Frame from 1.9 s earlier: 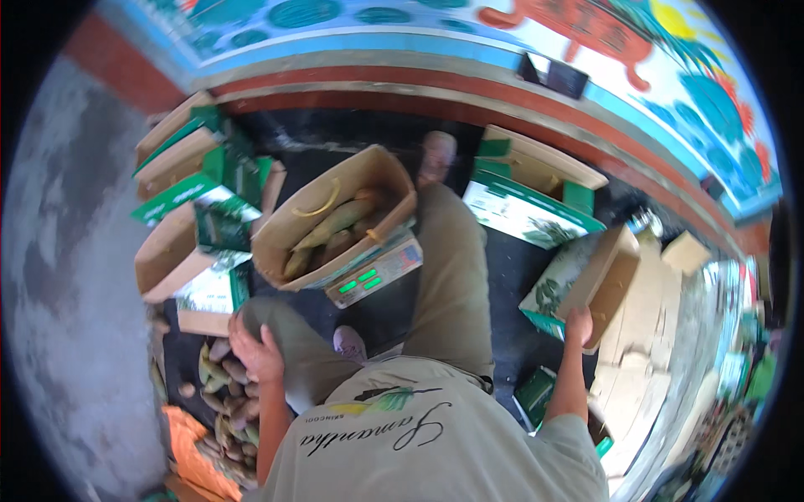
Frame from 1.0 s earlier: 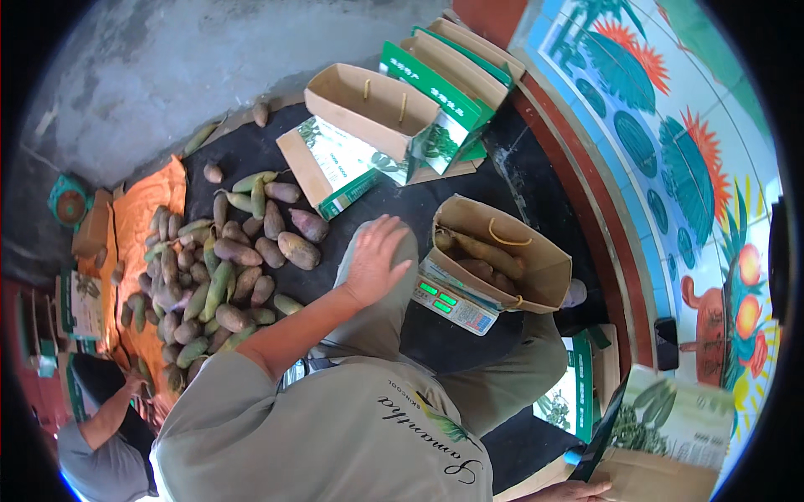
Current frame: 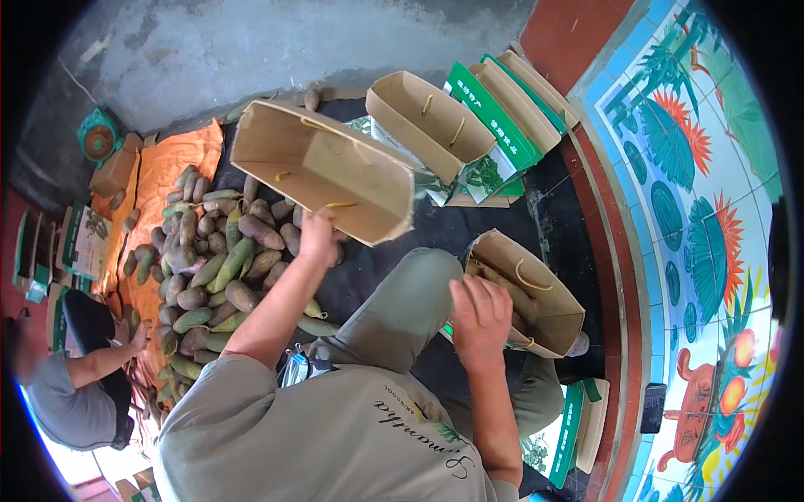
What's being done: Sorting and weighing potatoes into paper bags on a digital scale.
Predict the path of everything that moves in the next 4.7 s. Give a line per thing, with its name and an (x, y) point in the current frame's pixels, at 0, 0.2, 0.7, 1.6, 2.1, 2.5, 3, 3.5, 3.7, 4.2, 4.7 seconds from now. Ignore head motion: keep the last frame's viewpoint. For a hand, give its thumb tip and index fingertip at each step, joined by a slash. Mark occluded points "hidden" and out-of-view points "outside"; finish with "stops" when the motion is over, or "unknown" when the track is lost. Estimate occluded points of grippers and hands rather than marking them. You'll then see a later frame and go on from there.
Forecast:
green cardboard gift bag with yellow handles: (327, 173) (318, 163) (368, 165) (374, 163) stops
left hand: (338, 211)/(337, 197) (327, 197)/(319, 185) (359, 184)/(336, 174) (343, 189)/(324, 170) (377, 197)/(361, 170) (386, 202)/(373, 174) (400, 216)/(390, 187) (402, 221)/(392, 192) (402, 222)/(392, 192) (401, 224)/(391, 196) (398, 228)/(389, 198)
right hand: (462, 308)/(460, 286) (494, 343)/(496, 326) (503, 391)/(508, 380) (447, 404)/(448, 399) (404, 418)/(400, 390) (404, 422)/(397, 386) (396, 423)/(389, 373) (391, 416)/(388, 362) (391, 418)/(387, 363) (388, 420)/(382, 369) (382, 426)/(379, 374)

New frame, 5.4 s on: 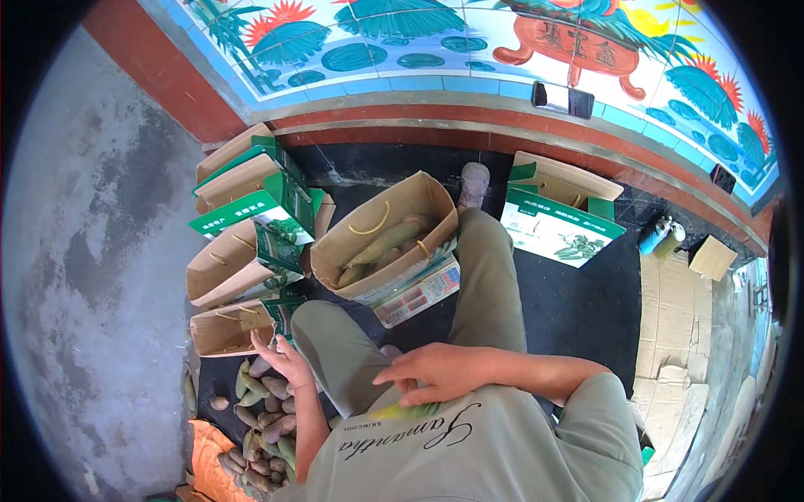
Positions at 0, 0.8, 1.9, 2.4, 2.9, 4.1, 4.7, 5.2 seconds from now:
cardboard gift bag filled with potatoes: (384, 238) (384, 238) (384, 238) (379, 237) (384, 237) (505, 278) (591, 353) (571, 345)
left hand: (279, 338)/(255, 334) (286, 325)/(251, 316) (329, 307)/(300, 290) (342, 292)/(339, 274) (395, 282)/(388, 271) (482, 317)/(481, 317) (544, 307)/(544, 302) (377, 224)/(377, 216)
right hand: (409, 406)/(384, 383) (441, 353)/(432, 343) (433, 345)/(422, 337) (420, 258)/(416, 252) (392, 208)/(388, 202) (547, 255)/(548, 254) (629, 317)/(627, 318) (576, 225)/(577, 199)

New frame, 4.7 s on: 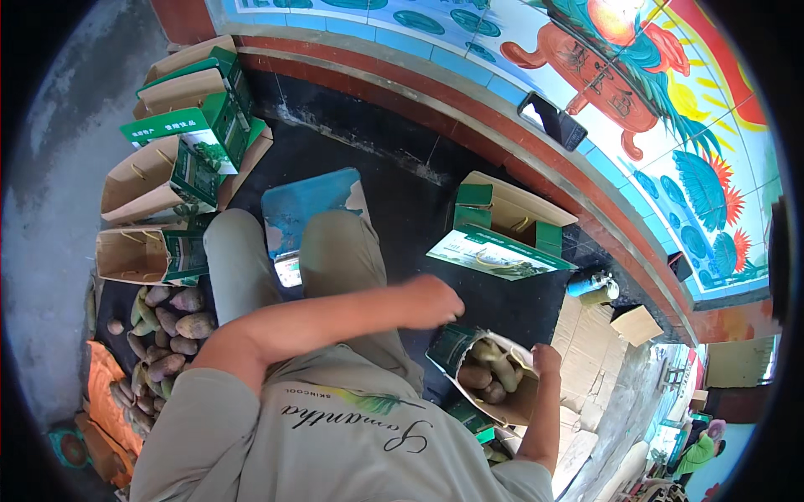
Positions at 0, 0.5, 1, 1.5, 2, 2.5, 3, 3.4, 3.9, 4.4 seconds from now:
cardboard gift bag filled with potatoes: (487, 374) (468, 366) stops
green and white gift box with open flaps: (502, 230) (501, 228) (493, 240) (419, 191) (297, 166) (369, 163) (506, 247) (499, 232) (502, 233) (486, 242)
left hand: (450, 320)/(451, 314) (294, 178)/(297, 168) (273, 183)/(275, 171) (238, 183)/(241, 173) (210, 193)/(214, 185) (209, 198)/(214, 189) (214, 199)/(219, 190) (228, 198)/(230, 192) (168, 237)/(161, 232) (198, 273)/(191, 272)
right hand: (536, 349)/(534, 349) (512, 242)/(523, 218) (518, 249)/(523, 246) (472, 195)/(476, 190) (347, 150)/(346, 144) (441, 155)/(438, 145) (528, 246)/(528, 243) (532, 253)/(529, 246) (508, 229)/(517, 215) (408, 191)/(408, 178)

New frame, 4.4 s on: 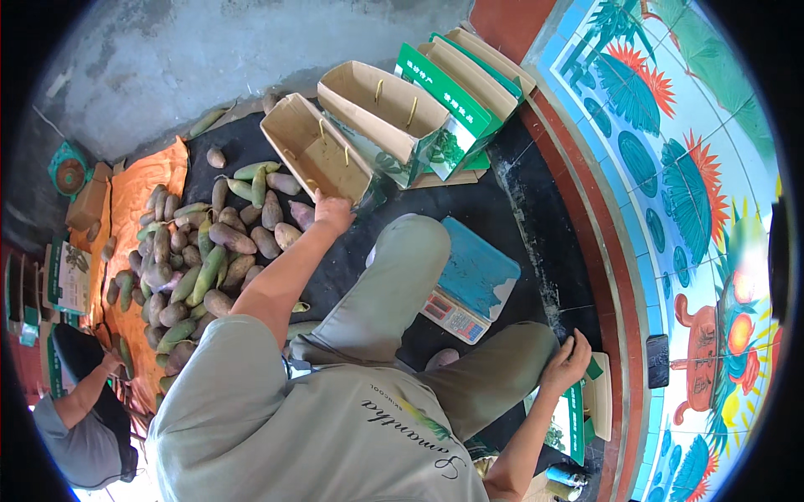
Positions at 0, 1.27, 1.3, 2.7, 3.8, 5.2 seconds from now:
green cardboard gift bag with yellow handles: (320, 153) (389, 83) (405, 83) (488, 243) (490, 257) (501, 260)
left hand: (356, 216)/(348, 206) (350, 73)/(338, 73) (371, 75)/(360, 73) (557, 295)/(546, 285) (490, 288)/(493, 286) (485, 285)/(485, 283)
right hand: (573, 340)/(580, 333) (537, 315)/(541, 310) (538, 316)/(541, 310) (528, 322)/(553, 306) (533, 327)/(553, 314) (545, 349)/(554, 353)

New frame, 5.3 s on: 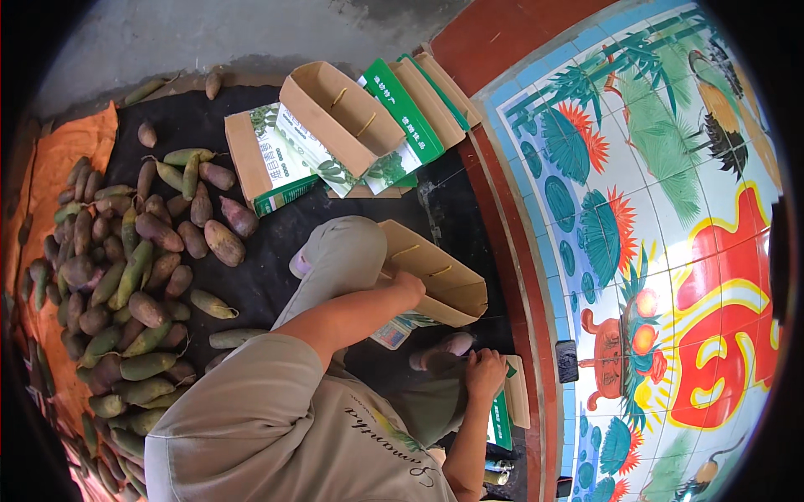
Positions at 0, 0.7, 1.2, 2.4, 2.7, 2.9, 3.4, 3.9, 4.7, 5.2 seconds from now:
left hand: (413, 297)/(412, 295) (407, 293)/(405, 295) (398, 287)/(399, 286) (400, 285)/(401, 283) (399, 285)/(401, 282) (399, 284)/(401, 283) (400, 287)/(401, 286) (406, 290)/(409, 283) (217, 312)/(215, 303) (215, 364)/(212, 354)
right hand: (475, 355)/(483, 357) (456, 338)/(463, 340) (455, 324)/(461, 323) (433, 311)/(443, 298) stops

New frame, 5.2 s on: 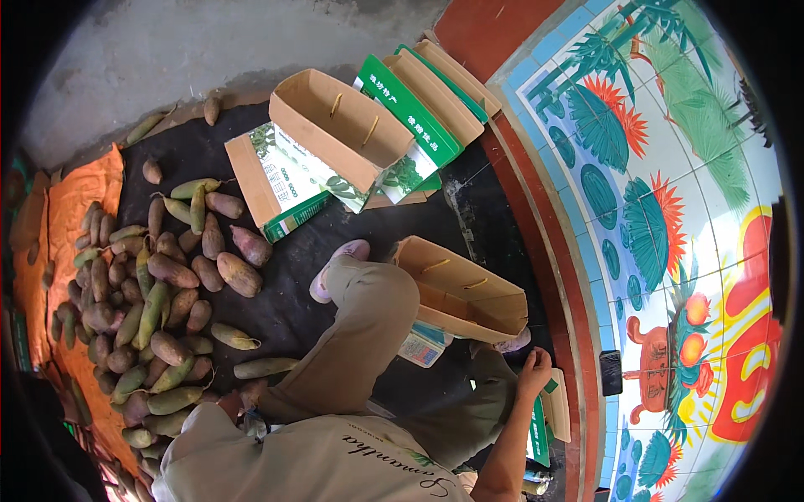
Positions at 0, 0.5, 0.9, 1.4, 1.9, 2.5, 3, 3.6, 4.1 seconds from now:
brown potato: (253, 393) (256, 395) (261, 396) (262, 393) (263, 380) (246, 312) (269, 250) (382, 204) (466, 268)
left hand: (246, 388)/(243, 378) (250, 400)/(246, 393) (256, 394)/(253, 385) (272, 394)/(268, 392) (268, 386)/(262, 379) (254, 334)/(240, 308) (279, 269)/(260, 233) (382, 227)/(377, 176) (456, 284)/(471, 247)
right hand: (537, 353)/(539, 351) (533, 353)/(534, 350) (532, 352)/(532, 351) (530, 355)/(531, 353) (525, 347)/(531, 342) (467, 335)/(475, 326) (460, 327)/(465, 326) stops

